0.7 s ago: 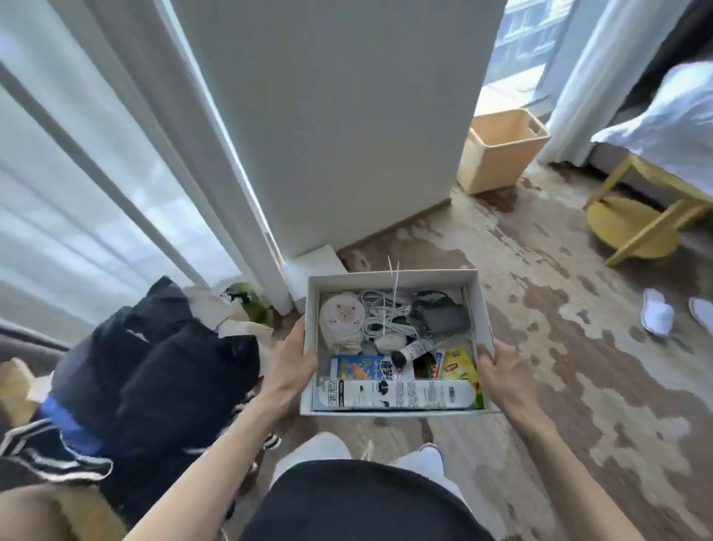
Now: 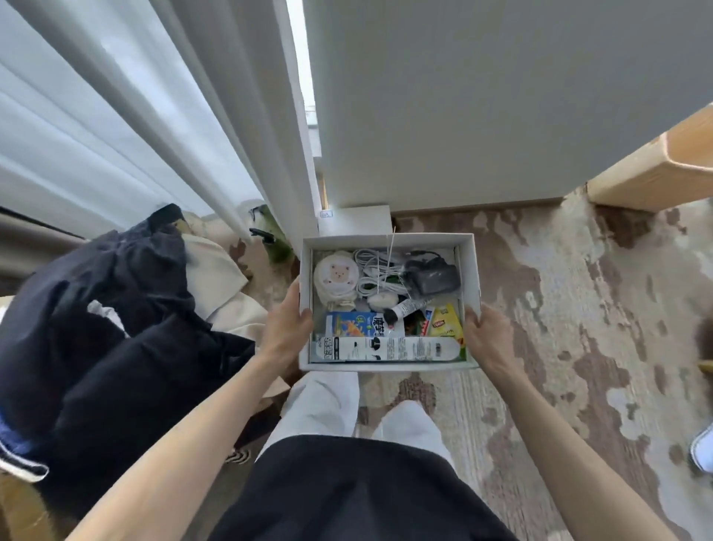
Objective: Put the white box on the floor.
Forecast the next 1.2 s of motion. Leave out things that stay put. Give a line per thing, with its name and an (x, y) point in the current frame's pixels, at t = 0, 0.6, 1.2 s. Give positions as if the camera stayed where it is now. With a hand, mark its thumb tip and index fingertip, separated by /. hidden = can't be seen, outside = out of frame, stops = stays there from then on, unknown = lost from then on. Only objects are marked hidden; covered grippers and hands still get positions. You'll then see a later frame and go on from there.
open white box filled with small items: (390, 302) (359, 236) (356, 221)
left hand: (310, 309)/(309, 274) (310, 246)/(305, 238) (312, 229)/(311, 227)
right hand: (470, 310)/(468, 325) (405, 236)/(406, 244) (395, 221)/(399, 224)

